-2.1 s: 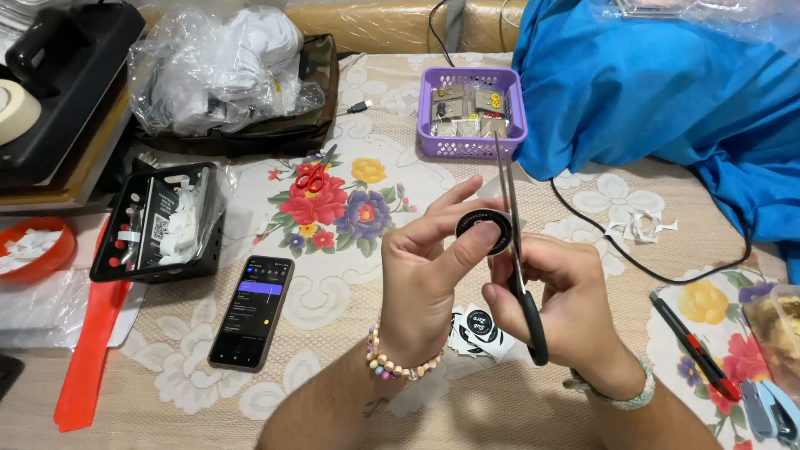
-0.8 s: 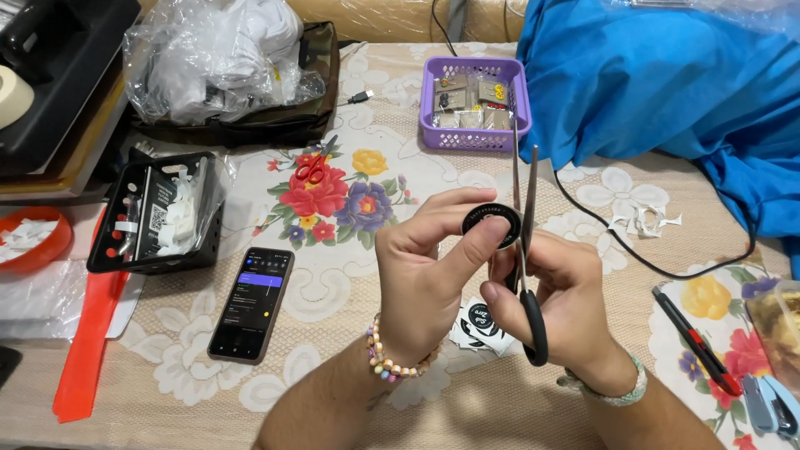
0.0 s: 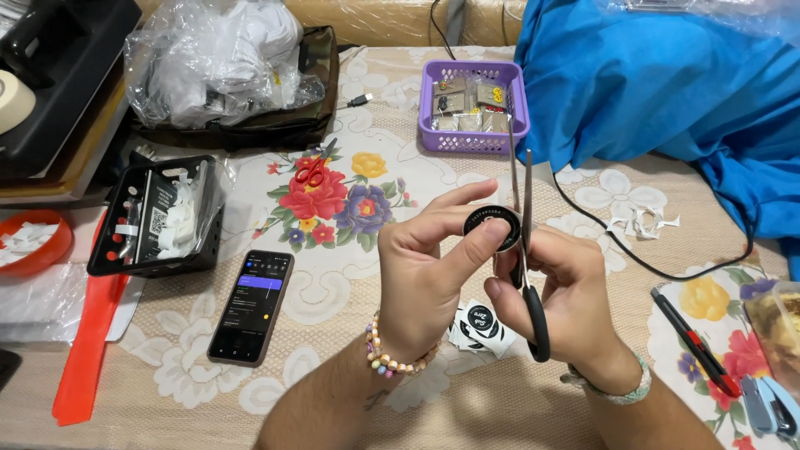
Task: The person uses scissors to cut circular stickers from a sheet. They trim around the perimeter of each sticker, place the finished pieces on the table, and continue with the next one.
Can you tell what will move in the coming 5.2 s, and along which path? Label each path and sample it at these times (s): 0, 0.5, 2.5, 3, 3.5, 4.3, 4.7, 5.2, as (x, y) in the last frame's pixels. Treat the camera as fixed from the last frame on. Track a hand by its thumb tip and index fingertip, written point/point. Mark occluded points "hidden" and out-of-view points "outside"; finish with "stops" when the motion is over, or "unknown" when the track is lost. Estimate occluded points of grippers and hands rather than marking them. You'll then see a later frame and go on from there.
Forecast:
black-handled scissors: (521, 255) (518, 255) (553, 254) (550, 255) (531, 259) (521, 250) stops
round black Sub Zero sticker: (492, 229) (487, 225) (512, 221) (509, 221) (495, 233) (492, 219) stops
white sticker backing offcut: hidden hidden (540, 168) (540, 165) (502, 192) (533, 171) stops
right hand: (488, 280)/(508, 281) (486, 284)/(507, 285) (521, 281)/(539, 286) (521, 279)/(536, 283) (500, 289)/(521, 297) (489, 274)/(503, 278) (492, 274)/(513, 279) (496, 277)/(512, 281)

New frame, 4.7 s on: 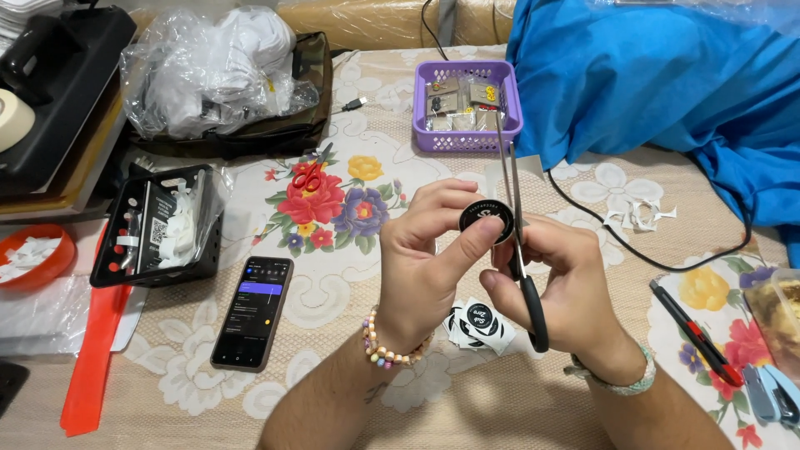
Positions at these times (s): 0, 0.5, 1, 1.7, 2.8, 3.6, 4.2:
black-handled scissors: (518, 247) (514, 248) (516, 250) (516, 251) (642, 181) (572, 232) hidden
round black Sub Zero sticker: (486, 221) (482, 220) (479, 219) (479, 224) (497, 207) (475, 204) (456, 208)
white sticker backing offcut: (528, 169) (528, 173) (530, 175) (530, 176) (519, 189) (641, 189) (641, 189)
left hand: (496, 224)/(495, 223) (493, 221)/(492, 221) (490, 224)/(489, 219) (490, 221)/(490, 214) (508, 204)/(504, 212) (473, 206)/(483, 197) (449, 210)/(456, 201)
right hand: (487, 272)/(509, 276) (491, 274)/(507, 278) (493, 277)/(507, 280) (493, 279)/(508, 283) (518, 200)/(530, 199) (553, 257)/(579, 237) (481, 231)/(481, 205)

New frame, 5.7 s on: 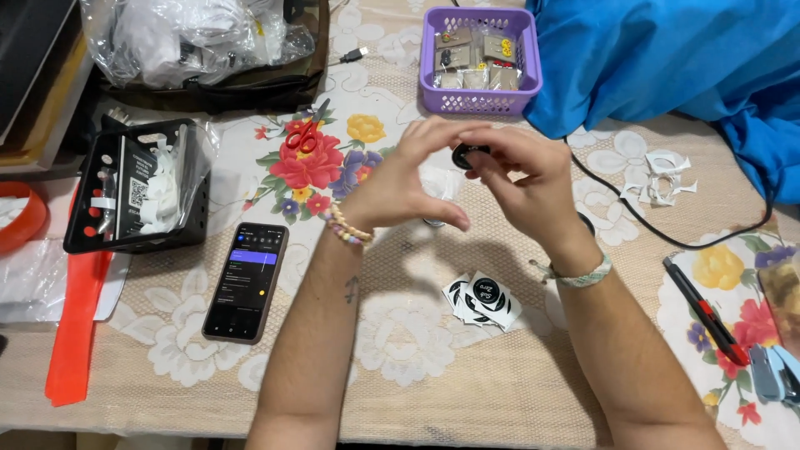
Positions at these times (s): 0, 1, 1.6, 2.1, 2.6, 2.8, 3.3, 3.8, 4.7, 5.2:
round black Sub Zero sticker: (469, 156) (466, 165) (462, 171) (489, 142) (504, 148) (506, 144) (504, 157) (493, 175) (514, 147) (493, 158)
small clear bag of cut stickers: (434, 220) (434, 220) (434, 191) (464, 170) (466, 181) (468, 180) (470, 182) (464, 186) (473, 160) (475, 161)
left hand: (464, 232)/(471, 115) (440, 170)/(431, 160) (438, 161)/(438, 158) (465, 146)/(467, 139) (481, 159)/(480, 147) (485, 162)/(484, 149) (485, 163)/(487, 150) (481, 157)/(482, 147) (476, 171)/(478, 153) (480, 178)/(483, 157)
right hand: (477, 150)/(474, 125) (464, 167)/(471, 161) (458, 175)/(463, 166) (483, 147)/(491, 132) (497, 155)/(505, 135) (502, 151)/(513, 134) (498, 162)/(503, 153) (481, 189)/(485, 170) (498, 156)/(508, 144) (501, 157)/(502, 142)

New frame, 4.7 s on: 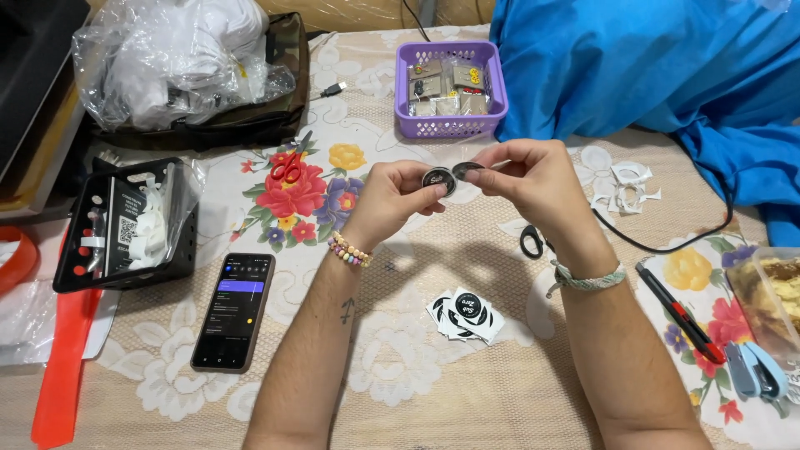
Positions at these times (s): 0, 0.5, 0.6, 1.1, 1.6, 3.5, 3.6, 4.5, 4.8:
black-handled scissors: (530, 238) (530, 238) (530, 238) (530, 238) (530, 238) (545, 220) (539, 217) (516, 228) hidden
round black Sub Zero sticker: (468, 170) (453, 181) (448, 183) (441, 183) (396, 240) (375, 236) (375, 236) hidden hidden
small clear bag of cut stickers: (441, 183) (443, 183) (443, 184) (441, 185) (404, 240) (374, 235) stops
round black sticker on white square backing: (468, 305) (468, 305) (468, 305) (468, 305) (472, 304) hidden (512, 244) (455, 203) (465, 211)
left hand: (446, 193)/(447, 176) (449, 199)/(452, 179) (450, 198)/(452, 179) (447, 194)/(450, 174) (394, 242)/(393, 236) unknown
right hand: (462, 178)/(471, 167) (466, 179)/(466, 165) (460, 177)/(460, 164) (457, 177)/(455, 166) (471, 297)/(475, 280) (544, 244)/(547, 237) (541, 246)/(544, 232) (452, 268)/(465, 261) (458, 268)/(475, 267)

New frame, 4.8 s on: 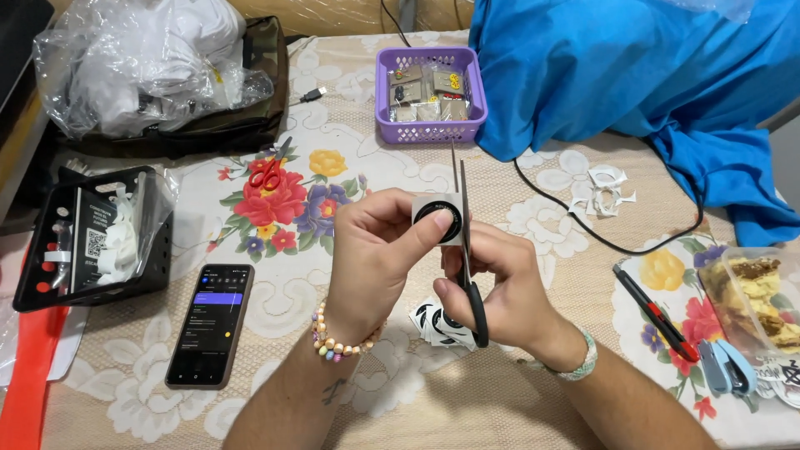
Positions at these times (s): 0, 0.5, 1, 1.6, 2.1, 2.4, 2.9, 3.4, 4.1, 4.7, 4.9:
black-handled scissors: (466, 259) (455, 255) (427, 260) (433, 261) (434, 262) (424, 265) (413, 270) (435, 271) (440, 266) (429, 271) (428, 271)
round black sticker on white square backing: (438, 221) (439, 223) (438, 229) (440, 230) (439, 230) (432, 233) (425, 237) (443, 229) (442, 230) (434, 231) (431, 232)
left hand: (454, 215)/(449, 219) (465, 220)/(459, 226) (467, 223)/(462, 228) (469, 223)/(463, 227) (456, 228)/(450, 230) (450, 233)/(445, 235) (444, 237)/(442, 233) (458, 222)/(463, 223) (454, 223)/(460, 224) (448, 226)/(452, 222) (448, 230)/(450, 226)
right hand: (431, 279)/(449, 277) (431, 278)/(451, 276) (435, 279)/(454, 277) (437, 280)/(454, 276) (440, 280)/(456, 279) (443, 285)/(459, 290) (445, 292)/(458, 299) (444, 284)/(461, 288) (446, 284)/(461, 289) (449, 289)/(462, 294) (448, 290)/(465, 295)

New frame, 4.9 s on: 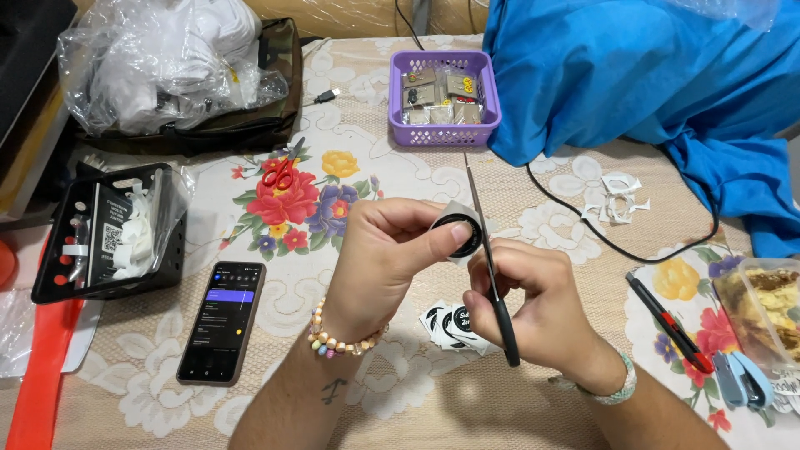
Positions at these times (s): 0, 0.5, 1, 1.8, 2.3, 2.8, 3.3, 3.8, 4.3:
black-handled scissors: (491, 273) (495, 276) (497, 276) (505, 279) (501, 276) (499, 276) (497, 273) (456, 283) (475, 283)
round black sticker on white square backing: (456, 234) (467, 246) (462, 247) (467, 242) (472, 239) (470, 237) (469, 236) (242, 139) (397, 179)
left hand: (468, 232)/(469, 228) (478, 244)/(478, 237) (473, 246)/(476, 239) (480, 248)/(483, 230) (481, 235)/(486, 226) (481, 232)/(484, 237) (479, 231)/(480, 242) (243, 135)/(250, 154) (394, 176)/(396, 187)
right hand: (465, 292)/(483, 298) (465, 292)/(482, 295) (472, 296)/(489, 302) (481, 299)/(494, 301) (468, 293)/(486, 295) (465, 291)/(483, 295) (463, 290)/(483, 293) (441, 325)/(463, 317) (450, 328)/(481, 324)

